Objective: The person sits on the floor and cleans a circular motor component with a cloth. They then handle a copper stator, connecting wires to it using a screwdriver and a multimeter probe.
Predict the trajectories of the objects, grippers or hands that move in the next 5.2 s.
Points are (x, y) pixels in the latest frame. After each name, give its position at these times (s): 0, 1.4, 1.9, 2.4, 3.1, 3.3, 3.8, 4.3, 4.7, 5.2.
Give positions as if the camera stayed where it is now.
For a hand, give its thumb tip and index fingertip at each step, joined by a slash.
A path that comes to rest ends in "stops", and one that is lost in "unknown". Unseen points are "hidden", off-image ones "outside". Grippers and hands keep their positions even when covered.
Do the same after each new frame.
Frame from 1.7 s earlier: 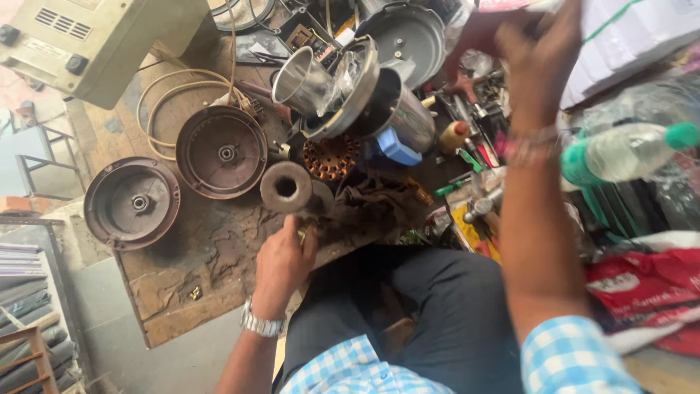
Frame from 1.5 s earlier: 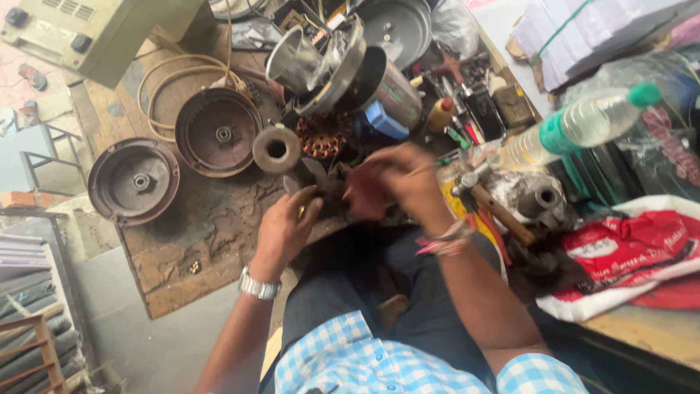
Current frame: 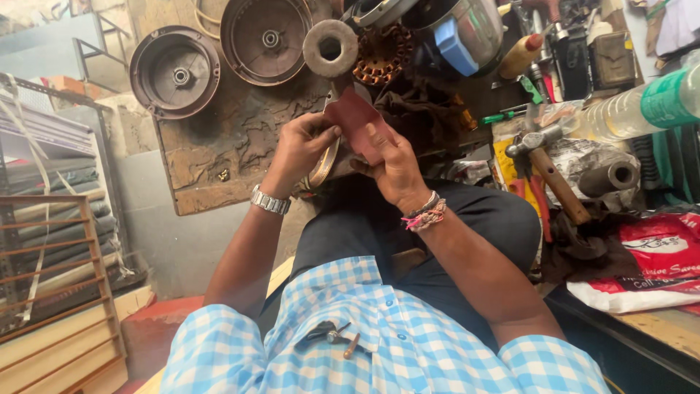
gold-rimmed metal rotor ring: (323, 160) (334, 153) (326, 166) (341, 146) (338, 148) (324, 160) (335, 139) (327, 130) (336, 137) (342, 145)
red sandpaper piece: (357, 124) (320, 186) (334, 164) (320, 180) (320, 180) (329, 162) (320, 177) (331, 150) (322, 177) (316, 179)
left hand: (338, 129)/(338, 125) (345, 128)/(344, 114) (348, 131)/(348, 117) (348, 128)/(348, 111) (346, 126)/(347, 112) (345, 128)/(350, 111) (333, 118)/(315, 92) (323, 126)/(306, 101) (331, 126)/(327, 111) (348, 121)/(337, 118)
right hand: (374, 130)/(364, 121) (327, 201)/(316, 188) (352, 169)/(340, 159) (320, 198)/(305, 182) (326, 197)/(308, 179) (349, 173)/(339, 158) (323, 186)/(305, 173) (345, 171)/(331, 156) (317, 187)/(305, 176) (316, 187)/(305, 186)

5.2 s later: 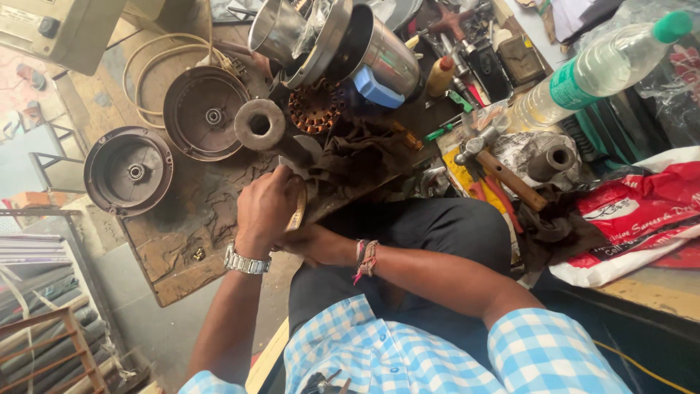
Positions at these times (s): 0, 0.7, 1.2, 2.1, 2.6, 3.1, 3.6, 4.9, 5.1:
gold-rimmed metal rotor ring: (295, 205) (297, 207) (287, 221) (295, 207) (290, 198) (280, 213) (274, 223) (283, 205) (272, 228)
red sandpaper piece: (282, 241) (284, 239) (295, 213) (287, 241) (291, 222) (280, 245) (289, 209) (277, 233) (287, 213)
left hand: (295, 182)/(285, 181) (294, 183)/(291, 170) (294, 184)/(292, 176) (298, 181)/(290, 176) (296, 179)/(287, 166) (277, 193)/(273, 185) (287, 182)/(281, 175) stops
right hand: (284, 248)/(273, 251) (285, 248)/(274, 246) (306, 219)/(298, 214) (291, 249)/(277, 244) (303, 227)/(292, 220) (282, 259)/(265, 245) (303, 218)/(287, 212) (294, 232)/(275, 224) (305, 222)/(294, 216)

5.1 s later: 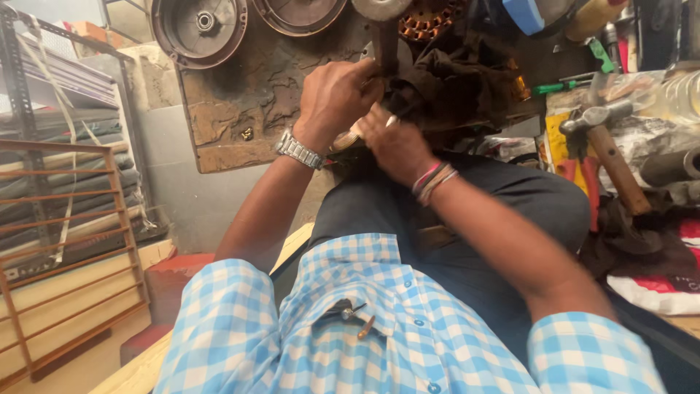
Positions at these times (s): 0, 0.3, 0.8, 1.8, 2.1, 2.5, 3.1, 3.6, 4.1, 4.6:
gold-rimmed metal rotor ring: (349, 136) (347, 137) (359, 122) (361, 121) (363, 121) (365, 122) (359, 121) (362, 121) (365, 99) (359, 112)
red sandpaper piece: (360, 128) (358, 129) (343, 142) (354, 144) (350, 140) (348, 143) (349, 137) (347, 138) (366, 131) (346, 143)
left hand: (381, 84)/(380, 74) (382, 81)/(380, 72) (378, 82)/(377, 72) (379, 77)/(375, 72) (382, 79)/(379, 76) (383, 78)/(379, 73) (379, 78)/(374, 74) (377, 82)/(375, 77) (370, 85)/(356, 51) (371, 88)/(376, 72)
right hand: (375, 144)/(365, 134) (370, 149)/(354, 136) (364, 154)/(347, 139) (348, 157)/(336, 146) (361, 151)/(355, 136) (356, 152)/(340, 139) (370, 144)/(356, 127) (367, 147)/(354, 134) (382, 137)/(367, 121) (359, 144)/(349, 135)

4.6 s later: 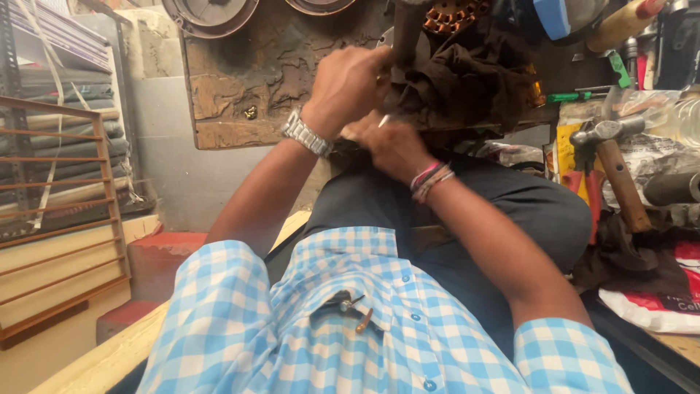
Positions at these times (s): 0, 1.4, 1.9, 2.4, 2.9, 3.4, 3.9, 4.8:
gold-rimmed metal rotor ring: (370, 101) (362, 98) (352, 109) (362, 99) (349, 102) (347, 97) (358, 87) (357, 85)
red sandpaper piece: (352, 131) (350, 117) (359, 111) (346, 117) (397, 101) (384, 105) (381, 124) (363, 112)
left hand: (385, 77)/(392, 61) (378, 51)/(376, 45) (374, 58)/(372, 51) (379, 45)/(374, 43) (376, 58)/(375, 33) (364, 74)/(367, 29) (370, 85)/(385, 46) (383, 63)/(368, 32)
right hand: (366, 134)/(356, 123) (364, 132)/(345, 114) (379, 125)/(357, 108) (350, 129)/(342, 118) (417, 103)/(407, 92) (405, 110)/(394, 99) (416, 93)/(365, 103) (372, 135)/(364, 113)

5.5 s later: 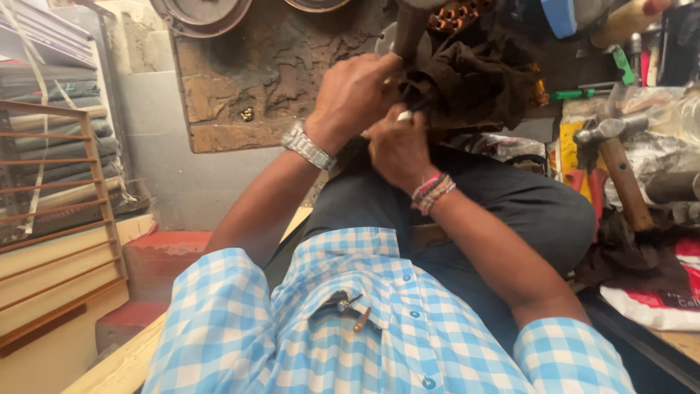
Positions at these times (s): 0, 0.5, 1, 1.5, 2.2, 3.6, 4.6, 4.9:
red sandpaper piece: (371, 130) (353, 139) (379, 115) (362, 128) (381, 108) (354, 129) (384, 94) (382, 103)
left hand: (394, 86)/(394, 70) (392, 75)/(395, 57) (393, 77)/(392, 59) (398, 73)/(392, 60) (390, 74)/(388, 61) (391, 68)/(380, 56) (399, 63)/(395, 51) (399, 64)/(396, 51)
right hand: (374, 143)/(365, 138) (366, 152)/(347, 139) (386, 138)/(380, 126) (384, 143)/(368, 128) (391, 128)/(377, 108) (352, 139)/(337, 128) (395, 116)/(386, 86) (392, 127)/(390, 93)

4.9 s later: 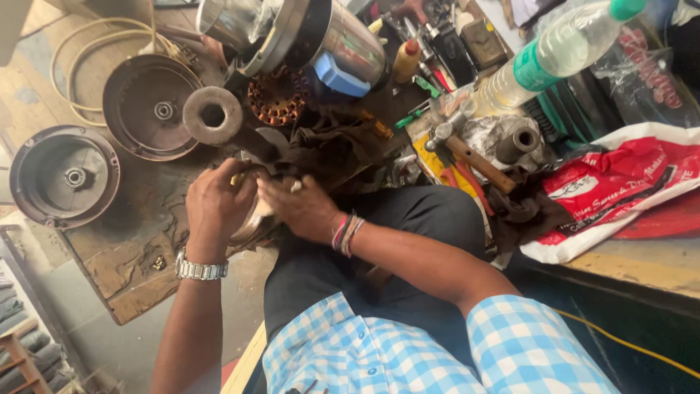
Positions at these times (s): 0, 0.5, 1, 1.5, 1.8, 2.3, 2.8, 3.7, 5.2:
gold-rimmed metal rotor ring: (249, 213) (242, 198) (248, 210) (234, 213) (235, 226) (235, 223) (238, 214) stops
red sandpaper piece: (262, 205) (256, 216) (249, 241) (276, 223) (255, 213) (246, 217) (247, 226) (244, 224) (238, 249)
left hand: (253, 175)/(247, 166) (252, 174)/(246, 163) (256, 178)/(245, 168) (234, 215)/(215, 198) (244, 183)/(238, 182) (236, 175)/(236, 175) (239, 174)/(237, 173) (237, 175)/(236, 173) (235, 178)/(232, 176)
right hand: (282, 218)/(265, 195) (281, 221)/(261, 205) (259, 250)/(236, 239) (296, 221)/(280, 211) (280, 227)/(257, 216) (264, 227)/(242, 213) (272, 236)/(246, 219) (263, 248)/(239, 235) (239, 258)/(222, 253)

